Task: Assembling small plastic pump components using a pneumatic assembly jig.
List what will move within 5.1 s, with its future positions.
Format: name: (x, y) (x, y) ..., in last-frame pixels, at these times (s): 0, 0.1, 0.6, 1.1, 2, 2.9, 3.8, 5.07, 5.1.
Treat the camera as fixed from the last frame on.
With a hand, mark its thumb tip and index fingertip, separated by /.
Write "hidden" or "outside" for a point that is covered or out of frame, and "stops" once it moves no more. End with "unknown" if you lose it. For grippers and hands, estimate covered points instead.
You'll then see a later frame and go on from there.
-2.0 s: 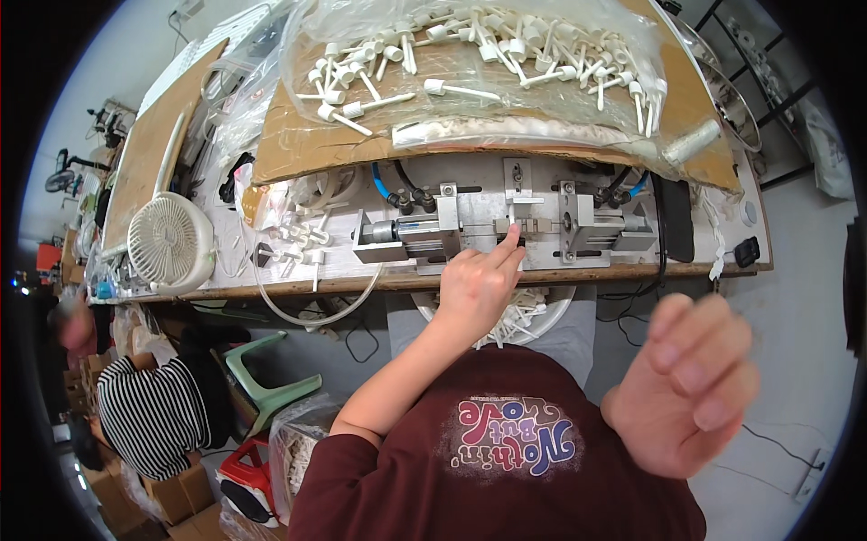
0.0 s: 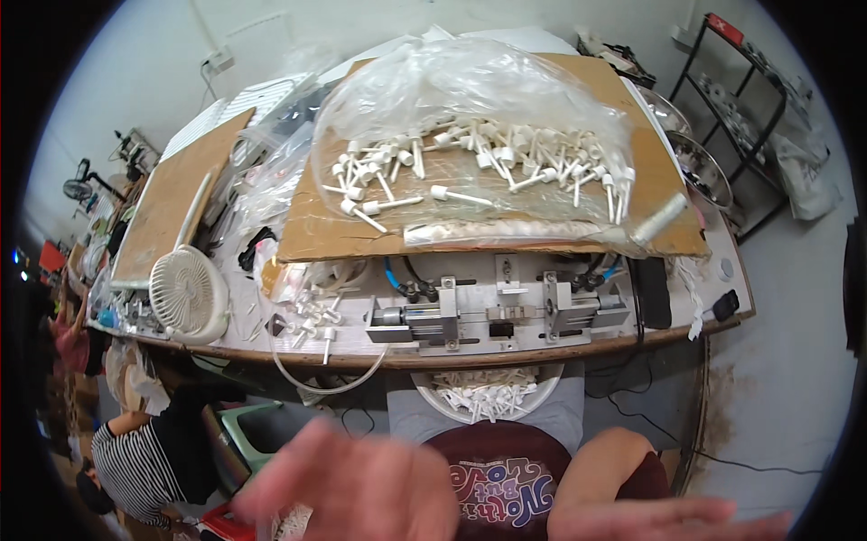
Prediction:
white plastic pump stem: hidden hidden hidden hidden hidden (603, 198) (560, 319) (495, 319) (496, 320)

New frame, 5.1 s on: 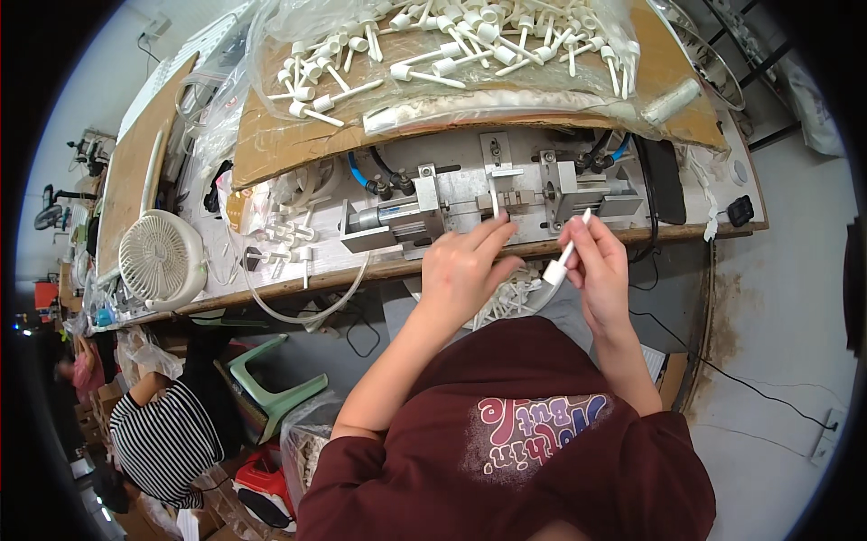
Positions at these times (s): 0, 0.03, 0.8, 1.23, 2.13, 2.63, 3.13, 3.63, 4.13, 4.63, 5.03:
white plastic pump stem: (566, 252) (563, 248) (494, 192) (495, 186) hidden hidden hidden hidden hidden hidden hidden
white plastic pump stem: hidden hidden hidden (559, 13) (578, 198) (529, 226) (494, 198) (494, 200) hidden hidden hidden
white plastic pump stem: hidden hidden hidden (574, 37) (580, 226) (562, 250) (578, 224) (555, 219) (493, 191) (495, 216) hidden
white plastic pump stem: (424, 77) (424, 77) (424, 77) (424, 77) (424, 77) (424, 77) (424, 77) (424, 77) (442, 80) (405, 56) (477, 190)
left hand: (515, 262)/(517, 235) (522, 269)/(523, 239) (493, 249)/(499, 230) (500, 249)/(504, 225) (498, 250)/(503, 226) (534, 282)/(534, 250) (500, 252)/(503, 229) (497, 247)/(495, 222) (422, 62)/(429, 43) (400, 82)/(400, 61) (469, 242)/(469, 185)
right hand: (579, 221)/(563, 242) (575, 219)/(559, 239) (495, 57)/(497, 24) (547, 35)/(546, 29) (569, 220)/(563, 204) (522, 266)/(543, 247) (599, 227)/(565, 200) (547, 256)/(555, 232) (507, 246)/(505, 237) (496, 210)/(506, 189) (444, 18)/outside

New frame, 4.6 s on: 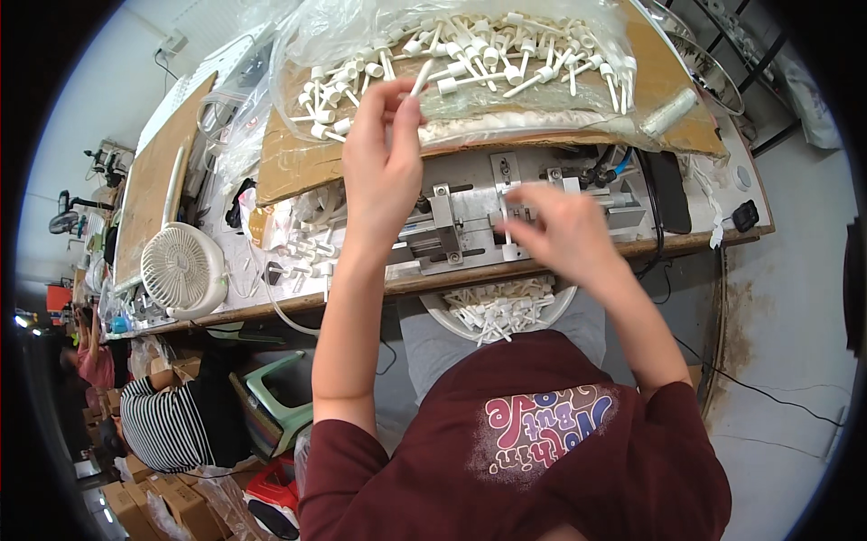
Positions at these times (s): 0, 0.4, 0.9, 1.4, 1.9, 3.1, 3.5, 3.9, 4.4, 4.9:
white plastic pump stem: (420, 81) (489, 206) (503, 242) (508, 204) hidden hidden hidden hidden hidden hidden
white plastic pump stem: hidden hidden hidden (503, 18) (510, 209) (508, 235) hidden hidden hidden hidden
white plastic pump stem: hidden hidden hidden hidden hidden (553, 157) (512, 239) (507, 212) (510, 232) hidden
white plastic pump stem: hidden hidden hidden hidden hidden (593, 115) (594, 196) (592, 212) (543, 232) (505, 207)
left hand: (416, 106)/(415, 85) (482, 254)/(482, 201) (506, 279)/(503, 257) (513, 262)/(516, 242) (526, 250)/(521, 217) (527, 259)/(506, 200) (512, 275)/(518, 252) (510, 260)/(513, 242) (483, 180)/(474, 159) (456, 117)/(457, 97)
right hand: (508, 225)/(516, 204) (454, 42)/(477, 10) (485, 72)/(468, 59) (505, 45)/(511, 28) (515, 245)/(529, 234) (563, 116)/(555, 140) (574, 190)/(555, 189) (605, 209)/(575, 186) (541, 267)/(548, 245) (516, 263)/(517, 247)

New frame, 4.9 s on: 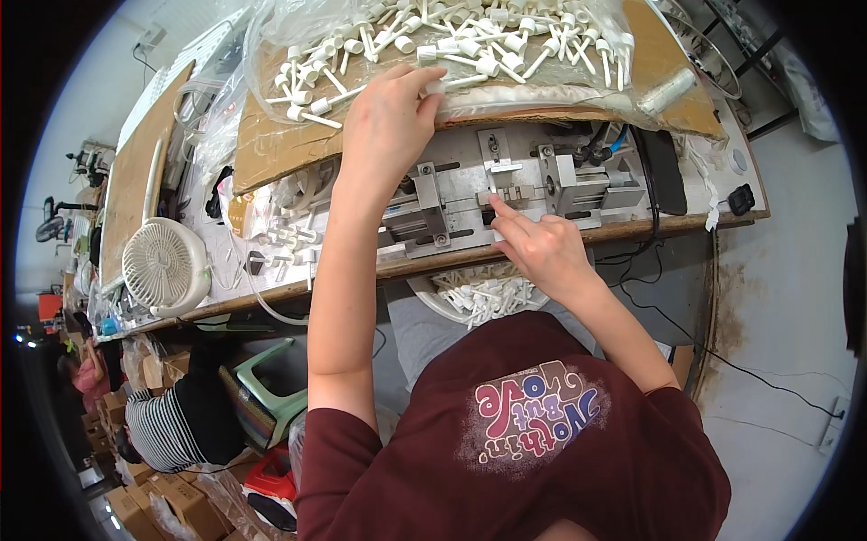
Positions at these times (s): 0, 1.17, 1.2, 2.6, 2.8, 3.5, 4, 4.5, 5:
white plastic pump stem: (454, 84) (494, 186) (491, 185) hidden hidden hidden hidden hidden hidden
white plastic pump stem: hidden hidden hidden (497, 227) (493, 209) (495, 196) hidden hidden hidden
white plastic pump stem: hidden hidden hidden (518, 209) (551, 196) (540, 202) (504, 215) (494, 190) (497, 207)
white plastic pump stem: hidden (476, 15) (487, 6) (570, 241) (617, 200) (599, 215) (569, 227) (584, 247) (538, 279)
white plastic pump stem: hidden hidden hidden hidden (598, 212) (577, 234) (551, 260) (564, 255) (577, 250)
left hand: (438, 93)/(439, 73) (500, 246)/(503, 225) (500, 244)/(503, 223) (502, 251)/(496, 213) (496, 252)/(500, 227) (510, 244)/(511, 220) (521, 256)/(529, 224) (499, 244)/(503, 223) (542, 300)/(545, 262)
right hand: (505, 245)/(505, 228) (471, 44)/(481, 33) (472, 36)/(484, 27) (535, 211)/(531, 180) (580, 185)/(563, 175) (570, 202)/(548, 190) (544, 220)/(518, 214) (555, 230)/(552, 207) (542, 245)/(525, 214)

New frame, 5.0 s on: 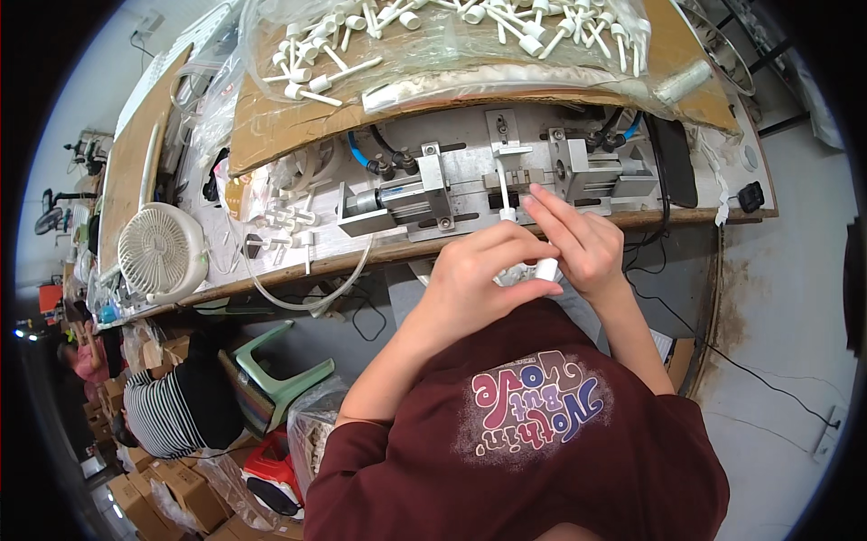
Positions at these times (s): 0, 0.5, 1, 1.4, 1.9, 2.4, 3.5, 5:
white plastic pump stem: (546, 269) (502, 178) (501, 182) hidden hidden hidden hidden hidden
white plastic pump stem: (586, 240) (601, 235) (565, 218) (518, 165) (502, 190) (501, 172) hidden hidden
white plastic pump stem: hidden hidden hidden hidden hidden (537, 36) (501, 185) (501, 173)
white plastic pump stem: hidden hidden hidden hidden hidden hidden (600, 177) (586, 193)
left hand: (549, 291)/(553, 251) (510, 234)/(509, 212) (534, 252)/(537, 216) (506, 220)/(515, 180) (510, 240)/(510, 216) (507, 231)/(510, 208) (505, 239)/(507, 217) (515, 216)/(509, 189)
right hand: (549, 233)/(533, 200) (604, 203)/(584, 195) (575, 197)/(556, 208) (524, 137)/(518, 145) (504, 29)/(527, 10) (532, 39)/(527, 25) (603, 174)/(585, 149) (560, 237)/(567, 202)

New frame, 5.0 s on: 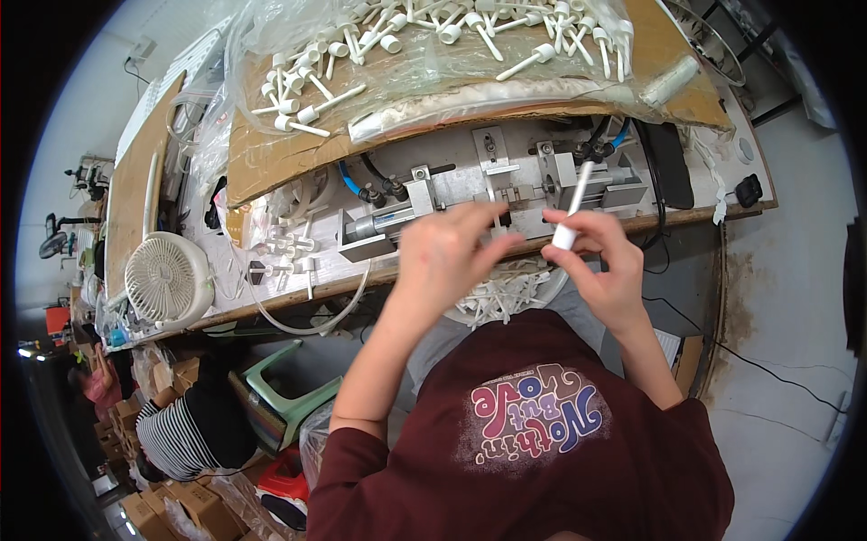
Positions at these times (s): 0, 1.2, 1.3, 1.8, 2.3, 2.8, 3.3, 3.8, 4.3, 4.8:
white plastic pump stem: (573, 210) (499, 230) (499, 230) hidden hidden hidden hidden hidden hidden hidden
white plastic pump stem: hidden (455, 155) (462, 169) (494, 237) (491, 196) (490, 187) hidden hidden hidden hidden
white plastic pump stem: hidden hidden hidden hidden hidden hidden (508, 242) (496, 221) (489, 191) hidden
white plastic pump stem: hidden hidden hidden hidden hidden (558, 4) (511, 168) (561, 163) (581, 177) (495, 208)
left hand: (506, 234)/(499, 208) (457, 199)/(461, 166) (461, 215)/(467, 184) (488, 281)/(495, 262) (500, 254)/(503, 233) (500, 251)/(500, 226) (526, 225)/(511, 191) (502, 259)/(502, 236) (502, 248)/(500, 226) (448, 81)/(434, 51)
right hand: (552, 253)/(557, 218) (529, 68)/(515, 47) (536, 34)/(516, 13) (566, 22)/outside (480, 50)/(478, 37) (564, 20)/(553, 0) (526, 200)/(518, 171) (577, 186)/(559, 156) (585, 217)/(587, 174) (507, 262)/(509, 242)

